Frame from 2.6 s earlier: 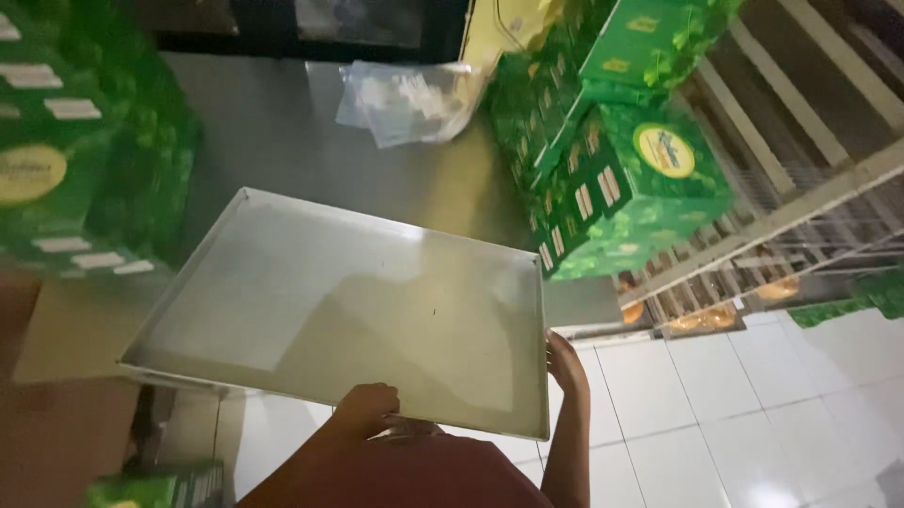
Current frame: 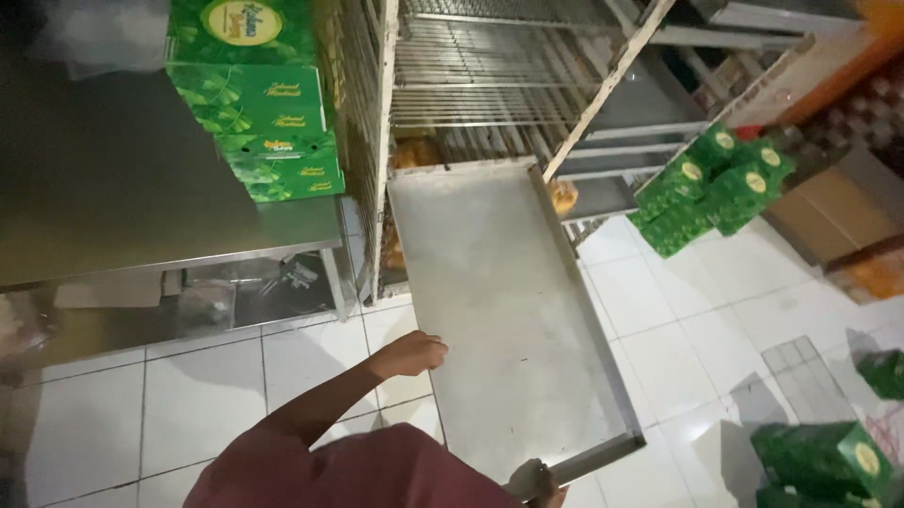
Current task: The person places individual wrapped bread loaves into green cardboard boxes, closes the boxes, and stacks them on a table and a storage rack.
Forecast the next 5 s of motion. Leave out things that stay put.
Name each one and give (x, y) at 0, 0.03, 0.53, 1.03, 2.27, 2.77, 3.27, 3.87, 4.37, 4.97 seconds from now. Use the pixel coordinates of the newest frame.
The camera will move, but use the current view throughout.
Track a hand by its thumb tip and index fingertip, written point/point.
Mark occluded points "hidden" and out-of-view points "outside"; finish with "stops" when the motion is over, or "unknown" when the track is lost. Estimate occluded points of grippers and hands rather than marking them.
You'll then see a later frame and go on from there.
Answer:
empty metal baking tray: (506, 317) (503, 320) (466, 226) (434, 171) stops
metal tray of wrapped breads: (593, 195) (593, 195) (593, 195) (593, 195) (611, 185) (588, 199) (607, 218) (603, 247) (624, 249) (614, 261)
wrapped round bread loaf: (562, 196) (562, 196) (562, 196) (562, 196) (562, 196) (544, 207) (565, 232) (593, 296) (618, 294) (606, 329)
left hand: (429, 362)/(423, 363) (426, 359)/(420, 359) (416, 299)/(422, 288) (453, 317)/(453, 313) (513, 226)/(517, 224) (522, 240)/(521, 242) (544, 264)/(541, 267) (586, 352)/(580, 350) (502, 308)/(488, 310) (529, 287)/(521, 296)

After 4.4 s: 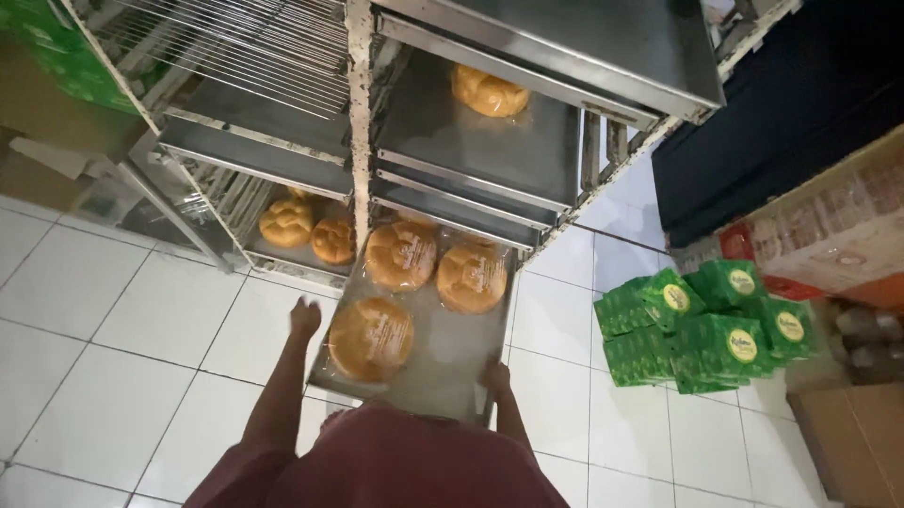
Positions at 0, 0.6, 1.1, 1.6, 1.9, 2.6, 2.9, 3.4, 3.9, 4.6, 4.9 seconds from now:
metal tray of wrapped breads: (424, 296) (435, 309) (432, 326) (407, 339) (385, 346) (246, 358) (147, 346) outside outside outside outside
wrapped round bread loaf: (370, 339) (380, 375) (374, 388) (350, 409) (322, 422) (208, 461) (158, 465) (1, 457) outside outside outside
left hand: (321, 293)/(311, 289) (365, 290)/(361, 296) (358, 317)/(348, 322) (339, 347)/(327, 317) (315, 347)/(309, 340) (184, 378)/(204, 399) (93, 399)/(125, 404) outside outside outside outside
right hand: (497, 354)/(483, 364) (504, 351)/(498, 345) (494, 360)/(500, 358) (490, 370)/(493, 382) (476, 374)/(475, 388) (379, 365)/(386, 382) (321, 315)/(331, 330) (168, 239)/(196, 253) (57, 163)/(98, 185) outside outside

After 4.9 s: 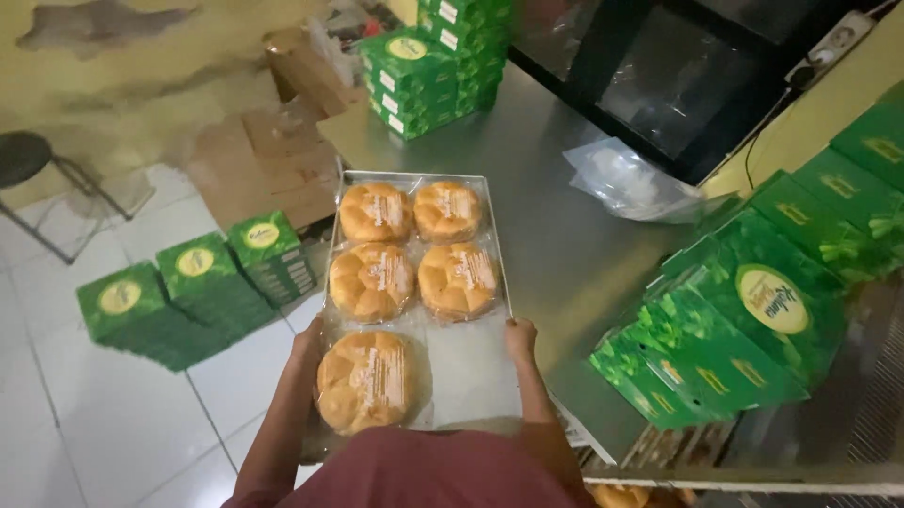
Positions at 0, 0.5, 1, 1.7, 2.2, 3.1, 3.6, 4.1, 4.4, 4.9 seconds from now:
metal tray of wrapped breads: (417, 299) (418, 265) (460, 245) (488, 214) (499, 217) (505, 193) (505, 197) (508, 191) (514, 188) (514, 188)
wrapped round bread loaf: (367, 381) (387, 338) (484, 310) (545, 273) (549, 287) (551, 253) (556, 258) (557, 256) (560, 244) (560, 244)
green cardboard bakery box: (756, 308) (756, 308) (756, 308) (756, 308) (756, 308) (756, 308) (744, 318) (749, 314) (741, 294) (532, 229)
left hand: (318, 314)/(335, 313) (336, 295)/(347, 311) (413, 295)/(422, 293) (468, 282)/(459, 279) (473, 297)/(463, 299) (478, 281)/(460, 286) (477, 284)/(460, 284) (488, 278)/(475, 274) (492, 280)/(483, 274) (508, 212)/(510, 171)
right hand: (511, 316)/(510, 327) (537, 366)/(542, 363) (512, 368)/(532, 345) (560, 344)/(562, 343) (549, 374)/(557, 375) (583, 364)/(579, 366) (644, 330)/(699, 331) (653, 343)/(702, 327) (651, 333)/(690, 327) (525, 309)/(566, 290)

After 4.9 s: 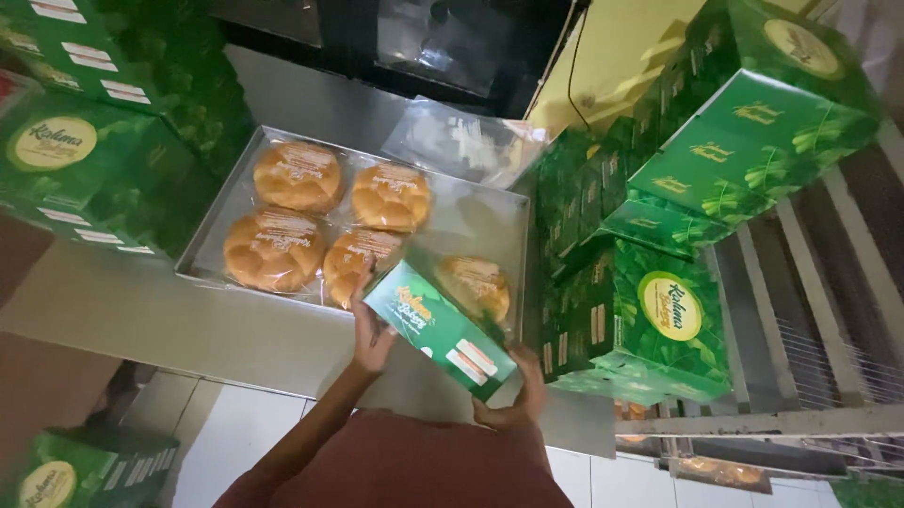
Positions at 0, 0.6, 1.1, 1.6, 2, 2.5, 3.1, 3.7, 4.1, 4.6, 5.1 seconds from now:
wrapped round bread loaf: (476, 288) (476, 288) (476, 288) (476, 288) (476, 288) (471, 293) (480, 299) (483, 288) (506, 280) (423, 259) (371, 282)
green cardboard bakery box: (441, 332) (417, 349) (435, 316) (425, 342) (379, 321) (364, 315) (369, 314) (372, 274) (369, 269) (382, 263) (384, 271)
left hand: (401, 326)/(369, 270) (398, 350)/(366, 305) (362, 329)/(349, 291) (327, 325)/(335, 300) (302, 343)/(307, 317) (307, 352)/(303, 332) (314, 361)/(305, 329) (319, 318)/(320, 298) (310, 301)/(314, 287) (324, 304)/(323, 278) (331, 305)/(335, 274)
right hand: (475, 393)/(508, 359) (452, 399)/(476, 355) (559, 358)/(590, 338) (600, 325)/(578, 298) (504, 260)/(486, 265) (483, 287)/(485, 279) (520, 342)/(528, 351) (542, 307)/(542, 307) (560, 265)/(558, 261) (513, 217)/(513, 213) (356, 221)/(353, 215)

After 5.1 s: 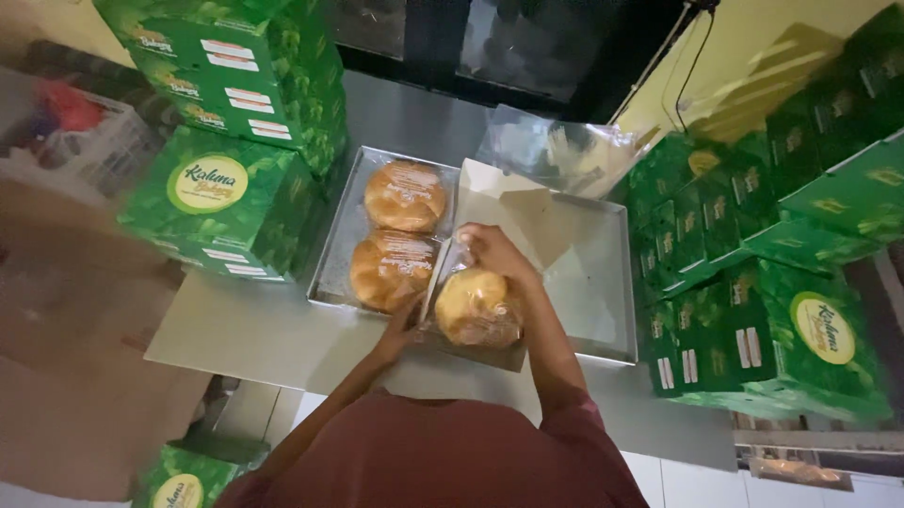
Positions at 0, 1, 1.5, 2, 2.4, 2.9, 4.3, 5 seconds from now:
wrapped round bread loaf: (477, 308) (471, 306) (472, 318) (471, 314) (470, 314) (471, 321) (542, 301) hidden
green cardboard bakery box: (483, 294) (478, 292) (477, 301) (478, 296) (477, 300) (476, 310) (554, 283) (561, 288)
left hand: (429, 326)/(428, 293) (425, 322)/(415, 302) (429, 328)/(413, 301) (424, 326)/(416, 298) (426, 308)/(424, 308) (454, 231)/(454, 242) (514, 267)/(519, 229) (501, 260)/(527, 245)
right hand: (460, 246)/(456, 239) (437, 289)/(439, 259) (448, 283)/(449, 255) (433, 274)/(437, 270) (540, 258)/(568, 242) (539, 278)/(535, 283) (602, 276)/(605, 269) (639, 305)/(613, 302)

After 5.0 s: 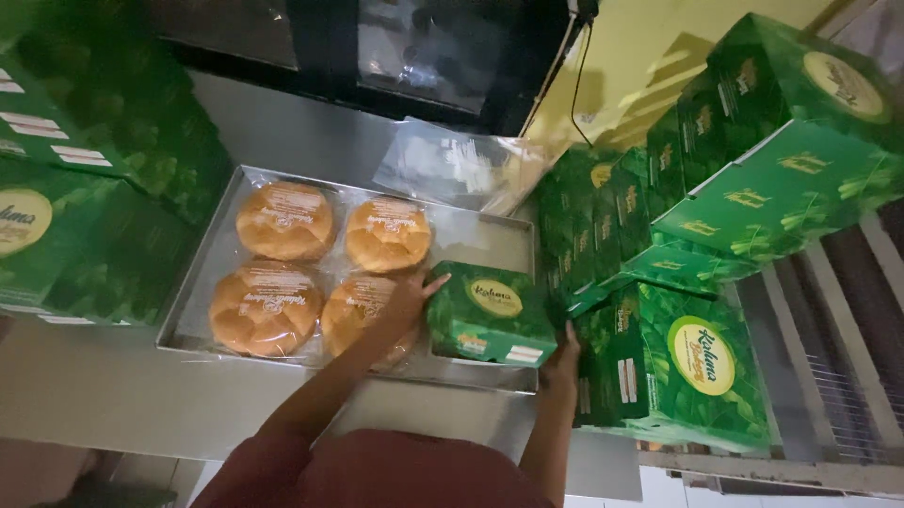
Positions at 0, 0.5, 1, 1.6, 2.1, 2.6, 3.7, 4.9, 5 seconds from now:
green cardboard bakery box: (489, 316) (493, 311) (492, 307) (493, 304) (508, 295) (498, 301) (210, 255) (41, 221) (45, 220)
left hand: (424, 291)/(449, 274) (443, 297)/(442, 277) (456, 304)/(455, 298) (458, 324)/(444, 304) (481, 319)/(462, 282) (459, 332)/(446, 294) (114, 333)/(103, 314) outside outside
right hand: (569, 329)/(545, 325) (547, 321)/(538, 317) (552, 320)/(539, 324) (542, 332)/(538, 323) (550, 335)/(534, 333) (540, 343)/(534, 331) (313, 316)/(325, 266) (103, 308)/(147, 238) (107, 307)/(151, 241)

